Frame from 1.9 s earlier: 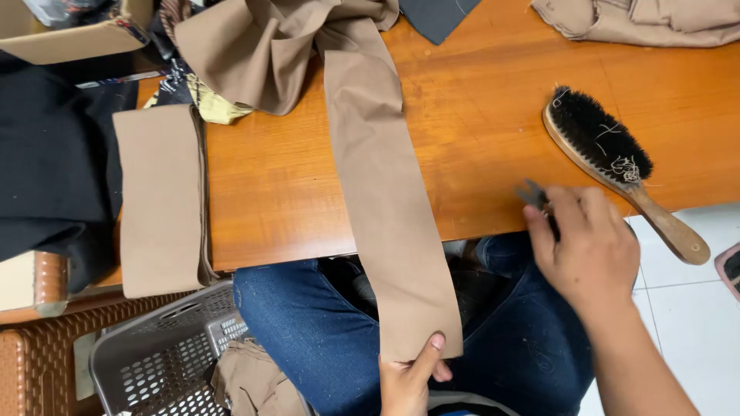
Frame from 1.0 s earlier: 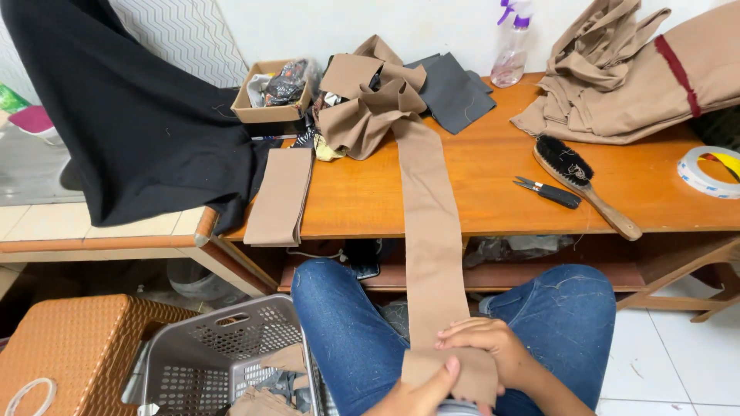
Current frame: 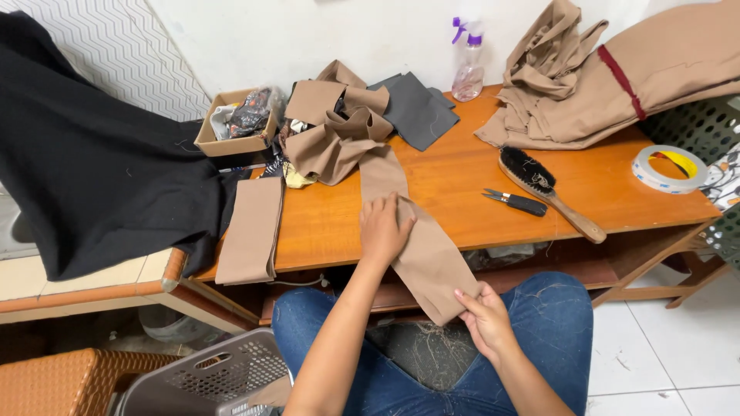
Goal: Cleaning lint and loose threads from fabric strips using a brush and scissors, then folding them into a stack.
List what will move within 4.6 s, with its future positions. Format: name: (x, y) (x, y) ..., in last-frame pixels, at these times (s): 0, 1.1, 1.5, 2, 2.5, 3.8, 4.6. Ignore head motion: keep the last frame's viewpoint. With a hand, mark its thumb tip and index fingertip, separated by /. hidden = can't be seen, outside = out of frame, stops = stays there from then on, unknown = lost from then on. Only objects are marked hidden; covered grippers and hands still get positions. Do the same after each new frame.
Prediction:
long tan fabric strip: (423, 248) (419, 207) (399, 191) (423, 183) (414, 201) (417, 199) (419, 186)
wooden brush with black bristles: (547, 191) (527, 167) (498, 171) (445, 225) (494, 175) (515, 197) (547, 174)
left hand: (413, 217)/(396, 198) (400, 221)/(385, 197) (386, 221)/(368, 196) (419, 255)/(410, 223) (405, 241)/(400, 228) (402, 243)/(397, 232) (408, 217)/(407, 217)
right hand: (459, 293)/(469, 289) (544, 182)/(554, 192) (517, 180)/(499, 183) (479, 219)/(484, 231) (511, 187)/(522, 198) (531, 212)/(541, 223) (551, 186)/(564, 192)

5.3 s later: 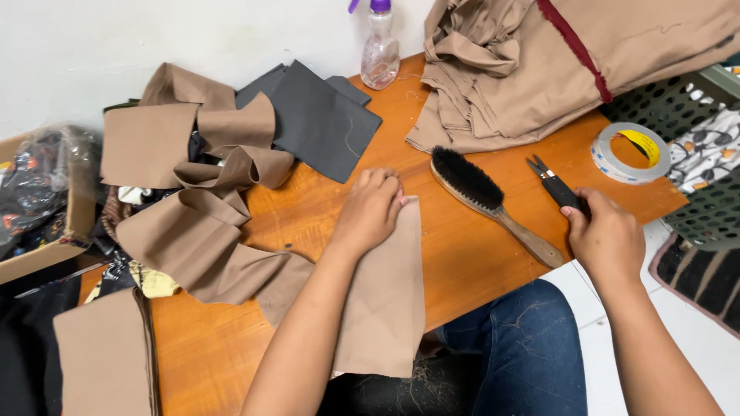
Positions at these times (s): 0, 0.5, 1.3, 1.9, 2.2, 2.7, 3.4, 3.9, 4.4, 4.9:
long tan fabric strip: (379, 306) (354, 288) (331, 268) (375, 263) (396, 260) (401, 268) (382, 278) stops
black-handled thread snips: (557, 188) (594, 221) (413, 263) (469, 262) (482, 258) (480, 256) (444, 260) (436, 275) stops
left hand: (404, 194)/(395, 196) (329, 164)/(329, 162) (282, 153)/(281, 154) (322, 196)/(330, 183) (310, 207)/(383, 198) (397, 220)/(404, 216) (405, 244)/(379, 218) (410, 249)/(375, 197) (417, 247)/(418, 236) (418, 246)/(421, 234)
right hand: (571, 208)/(578, 191) (597, 225)/(604, 222) (368, 286)/(398, 276) (420, 275)/(453, 274) (430, 270)/(462, 270) (429, 266)/(461, 265) (444, 251)/(420, 255) (436, 251)/(406, 245) (434, 248)/(407, 260) (435, 247)/(409, 257)

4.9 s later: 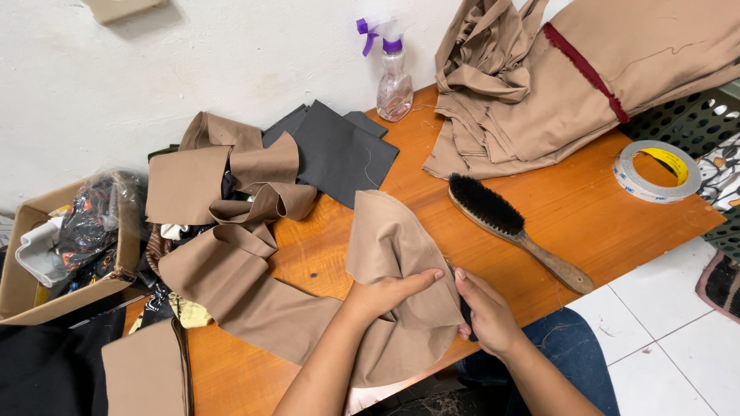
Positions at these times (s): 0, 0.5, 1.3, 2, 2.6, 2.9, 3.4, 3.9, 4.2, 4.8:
left hand: (439, 271)/(443, 259) (440, 270)/(442, 258) (438, 269)/(409, 236) (439, 265)/(432, 254) (439, 265)/(430, 254) (443, 267)/(436, 254) (447, 272)/(446, 260) (446, 271)/(421, 240) (447, 273)/(444, 263) (447, 273)/(443, 261)
right hand: (457, 271)/(431, 282) (454, 269)/(434, 293) (455, 268)/(434, 295) (457, 270)/(438, 290) (456, 267)/(441, 294) (462, 269)/(441, 284) (461, 267)/(448, 293) (460, 264)/(440, 288) (459, 267)/(445, 291) (459, 266)/(446, 292)

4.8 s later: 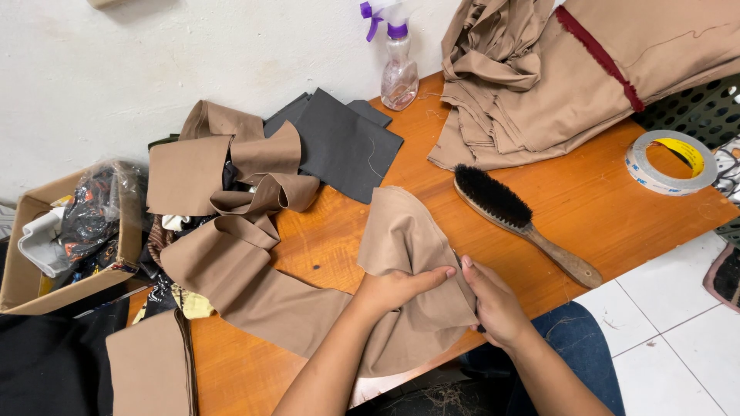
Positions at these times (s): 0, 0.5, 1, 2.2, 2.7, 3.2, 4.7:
long tan fabric strip: (416, 307) (416, 307) (416, 307) (397, 254) (382, 237) (382, 242) (385, 247)
black-handled thread snips: (475, 305) (476, 305) (475, 304) (415, 160) (397, 185) (405, 172) (389, 204)
left hand: (452, 267)/(448, 255) (452, 268)/(450, 256) (452, 268)/(447, 256) (358, 205)/(340, 187) (321, 196)/(319, 182) (321, 196)/(314, 183) (349, 196)/(329, 183)
right hand: (464, 260)/(450, 286) (465, 257)/(445, 279) (464, 255)/(438, 278) (395, 162)/(391, 169) (379, 191)/(378, 195) (387, 173)/(386, 178) (383, 189)/(374, 201)

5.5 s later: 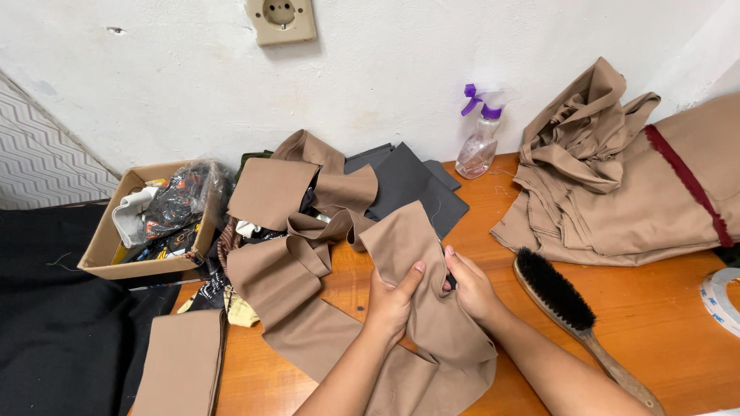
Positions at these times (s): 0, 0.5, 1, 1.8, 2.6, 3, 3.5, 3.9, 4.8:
black-handled thread snips: (450, 277) (450, 277) (449, 278) (453, 279) (453, 280) (453, 280) (455, 269) (461, 262) (468, 250)
left hand: (424, 259)/(407, 241) (427, 259)/(409, 241) (428, 259)/(409, 241) (432, 264)/(414, 244) (432, 265)/(415, 244) (431, 265)/(415, 244) (427, 259)/(410, 241) (416, 251)/(392, 237) (404, 244)/(409, 249)
right hand: (451, 249)/(446, 272) (454, 250)/(443, 272) (452, 249)/(437, 268) (452, 247)/(444, 273) (448, 234)/(436, 263) (452, 240)/(437, 263) (456, 244)/(452, 267) (467, 239)/(444, 257) (445, 252)/(444, 249)

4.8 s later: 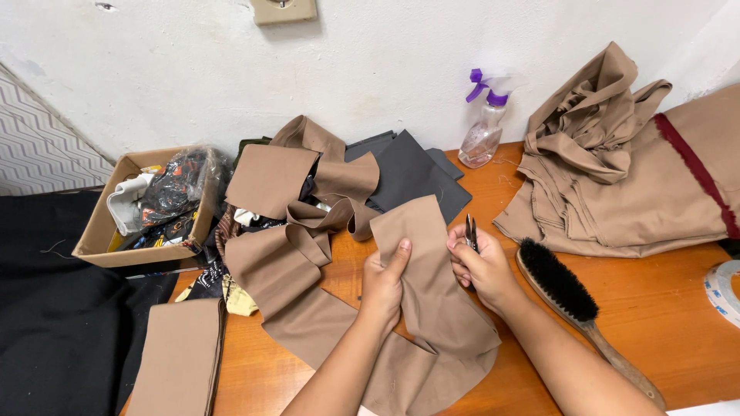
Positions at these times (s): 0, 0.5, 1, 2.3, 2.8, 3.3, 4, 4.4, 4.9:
long tan fabric strip: (442, 310) (443, 312) (436, 312) (435, 320) (435, 321) stops
black-handled thread snips: (472, 240) (468, 243) (458, 265) (450, 281) stops
left hand: (407, 234)/(412, 239) (437, 257)/(418, 230) (424, 249)/(405, 231) (433, 242)/(404, 230) (433, 245)/(403, 234) (434, 246)/(404, 237) (434, 245)/(403, 232) (435, 243)/(403, 231) (442, 247)/(412, 233)
right hand: (449, 242)/(448, 240) (446, 246)/(446, 244) (459, 233)/(438, 252) (446, 250)/(424, 260) (448, 253)/(431, 262) (447, 253)/(426, 266) (448, 252)/(424, 264) (448, 252)/(426, 265) (451, 251)/(434, 266)

